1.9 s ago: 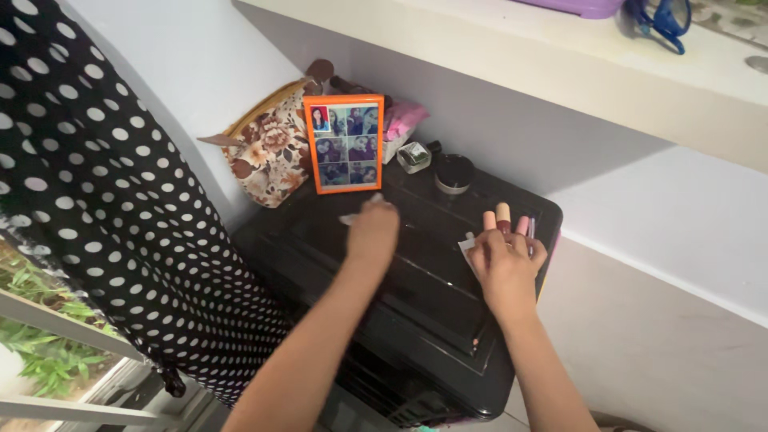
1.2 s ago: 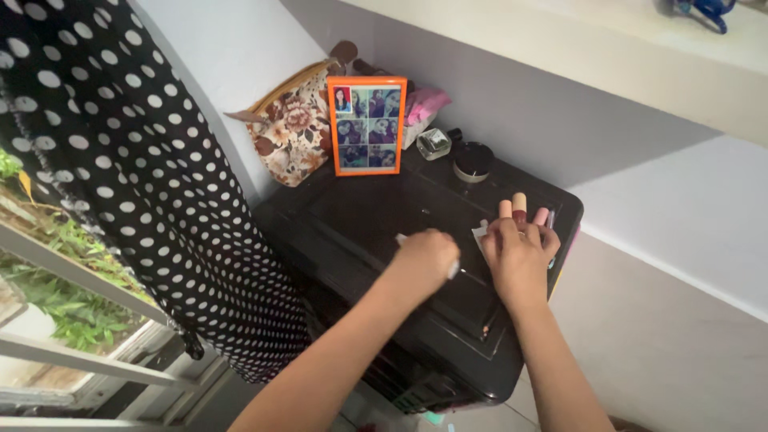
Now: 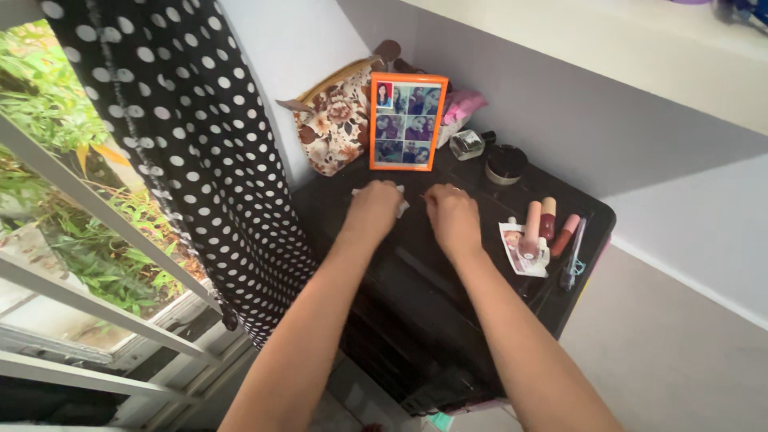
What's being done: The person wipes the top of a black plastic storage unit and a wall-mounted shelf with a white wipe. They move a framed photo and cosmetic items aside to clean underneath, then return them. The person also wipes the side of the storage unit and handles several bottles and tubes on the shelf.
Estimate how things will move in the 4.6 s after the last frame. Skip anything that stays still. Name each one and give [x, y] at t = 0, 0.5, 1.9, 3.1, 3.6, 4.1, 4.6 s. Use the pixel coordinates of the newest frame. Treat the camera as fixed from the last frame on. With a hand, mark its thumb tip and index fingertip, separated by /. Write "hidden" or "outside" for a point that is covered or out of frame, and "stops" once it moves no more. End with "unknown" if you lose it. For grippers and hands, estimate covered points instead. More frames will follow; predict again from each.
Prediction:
white wipe: [386, 199] [427, 234] [449, 244] [427, 238] [481, 228] [472, 225] hidden
left hand: [398, 199]/[393, 198] [437, 239]/[438, 234] [442, 251]/[455, 248] [396, 185]/[407, 178] [455, 212]/[471, 207] [471, 226]/[462, 208] [476, 148]/[475, 149]
right hand: [428, 198]/[431, 197] [379, 172]/[377, 167] [464, 234]/[453, 222] [449, 254]/[441, 245] [493, 228]/[481, 218] [480, 219]/[472, 216] [473, 206]/[474, 204]

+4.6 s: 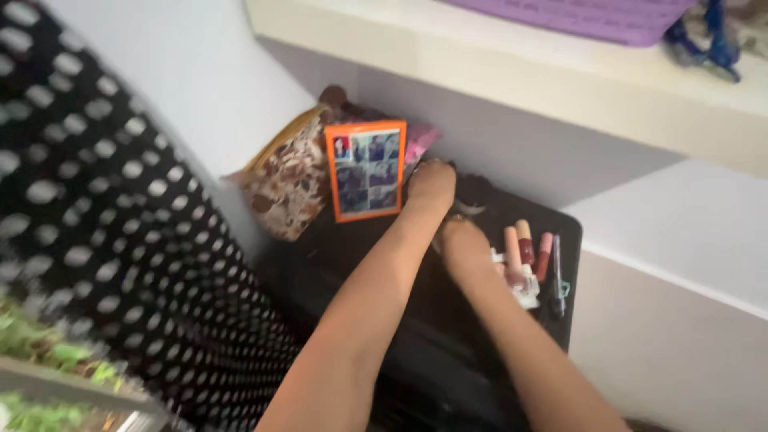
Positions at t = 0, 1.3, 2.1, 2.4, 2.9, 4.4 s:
white wipe: hidden [430, 185] [426, 197] [435, 209] [454, 206] [419, 183]
glass perfume bottle: [428, 167] [327, 194] [337, 210] [321, 204] [332, 223] [325, 225]
left hand: [441, 176]/[440, 176] [337, 199]/[318, 183] [339, 228]/[323, 179] [333, 203]/[310, 170] [336, 208]/[295, 164] [405, 255]/[413, 228]
right hand: [446, 237]/[447, 234] [416, 196]/[406, 185] [411, 214]/[407, 212] [425, 218]/[430, 215] [439, 224]/[440, 227] [421, 186]/[419, 185]

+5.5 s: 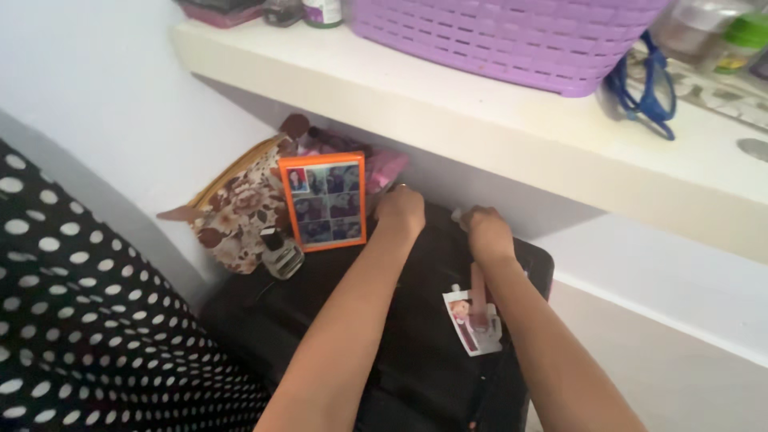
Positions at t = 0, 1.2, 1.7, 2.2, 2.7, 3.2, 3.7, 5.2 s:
white wipe: [460, 217] [513, 251] [531, 281] [530, 282] [480, 228] hidden hidden [387, 284]
round jar with black lid: [390, 198] [393, 226] [393, 226] [393, 226] [393, 226] [398, 223] [398, 222] [388, 221]
left hand: [415, 213]/[412, 204] [495, 234]/[494, 229] [512, 238]/[514, 235] [484, 226]/[488, 227] [407, 182]/[408, 181] [396, 209]/[394, 195] [403, 224]/[390, 185] [491, 287]/[475, 269]
right hand: [470, 224]/[464, 223] [524, 253]/[517, 251] [542, 288]/[532, 281] [541, 292]/[534, 289] [488, 228]/[484, 228] [411, 197]/[406, 191] [407, 200]/[402, 197] [405, 292]/[403, 281]

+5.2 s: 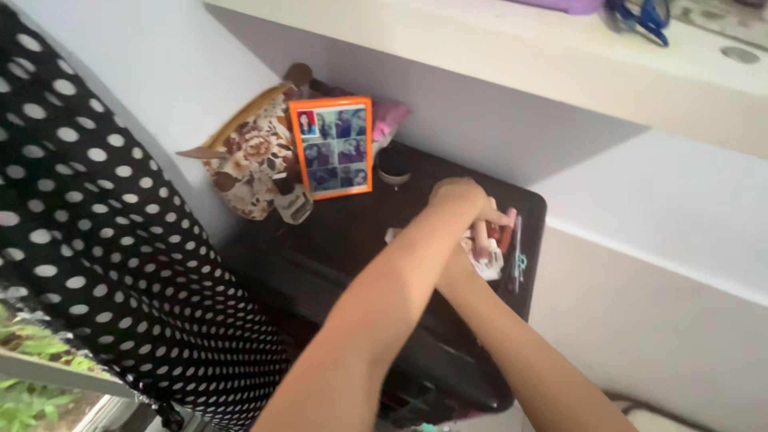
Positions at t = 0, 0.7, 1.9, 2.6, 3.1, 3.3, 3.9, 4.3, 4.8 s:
white wipe: [394, 236] [404, 234] [492, 198] [490, 199] [471, 184] [473, 198] [501, 203] [518, 197] [511, 198]
bunch of lip gloss tubes: [493, 228] hidden [409, 203] stops
white and pink sachet: [482, 257] hidden [456, 254] [437, 249] [423, 245] stops
small white plastic item: [494, 256] hidden [412, 246] [378, 237] stops
left hand: [492, 232]/[476, 219] [475, 239]/[462, 198] [460, 232]/[452, 220] [484, 196]/[482, 191] [457, 182]/[455, 181] [453, 191]/[452, 189] [507, 234]/[499, 210] [494, 255]/[489, 243] [426, 218]/[422, 211]
right hand: [412, 243]/[409, 234] [410, 249]/[410, 228] [504, 197]/[501, 191] [506, 186]/[505, 178] [479, 191]/[476, 180] [483, 203]/[469, 195] [509, 209]/[512, 209] [524, 201]/[523, 206] [522, 207]/[520, 209]

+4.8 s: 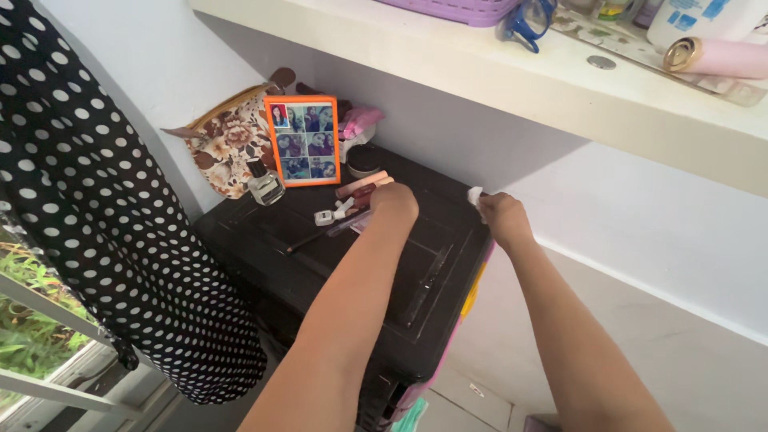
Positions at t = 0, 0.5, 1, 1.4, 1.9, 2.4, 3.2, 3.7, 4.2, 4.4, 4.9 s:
white wipe: [475, 198] [478, 198] [469, 206] [463, 218] [454, 233] [444, 250] [409, 312] [422, 313] [361, 280] [375, 295] [402, 301]
left hand: [399, 213]/[397, 207] [451, 252]/[446, 235] [459, 244]/[458, 232] [444, 231]/[443, 227] [432, 272]/[441, 249] [416, 230]/[423, 214] [400, 224]/[398, 217] [379, 330]/[381, 325] [360, 236]/[354, 215] [360, 230]/[349, 199] [362, 203]/[356, 190]
right hand: [484, 206]/[483, 208] [486, 208]/[484, 208] [481, 215]/[475, 212] [476, 224]/[474, 221] [466, 237]/[462, 236] [456, 250]/[452, 252] [419, 311]/[410, 305] [411, 310]/[402, 303] [362, 279]/[355, 268] [362, 291]/[360, 281] [407, 308]/[393, 299]

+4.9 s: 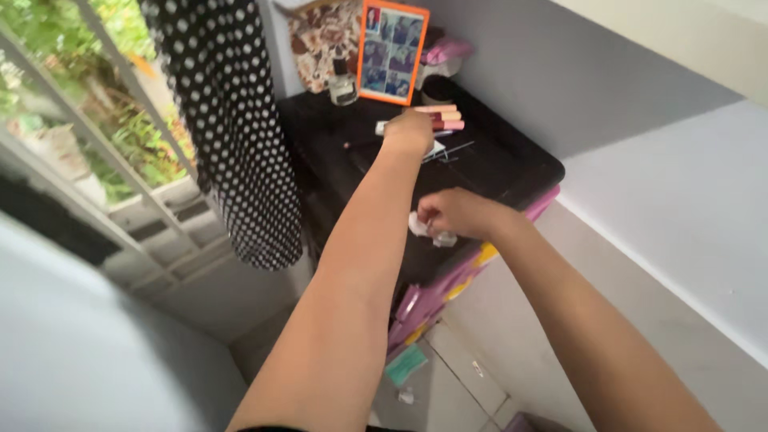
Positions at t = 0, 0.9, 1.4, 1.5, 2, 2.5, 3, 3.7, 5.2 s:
white wipe: [430, 229] [410, 236] [447, 214] [440, 226] [495, 177] [435, 221] [391, 219] [289, 124] [417, 251]
left hand: [423, 139]/[421, 128] [395, 179]/[396, 179] [445, 181]/[446, 180] [442, 182]/[445, 182] [419, 167]/[433, 176] [390, 145]/[400, 162] [302, 162]/[323, 177] [269, 127]/[285, 137] [344, 175]/[344, 177]
right hand: [432, 236]/[422, 226] [427, 241]/[412, 237] [457, 217]/[450, 216] [451, 226]/[443, 225] [506, 182]/[498, 180] [453, 219]/[440, 209] [408, 226]/[394, 219] [306, 129]/[289, 121] [433, 254]/[414, 248]

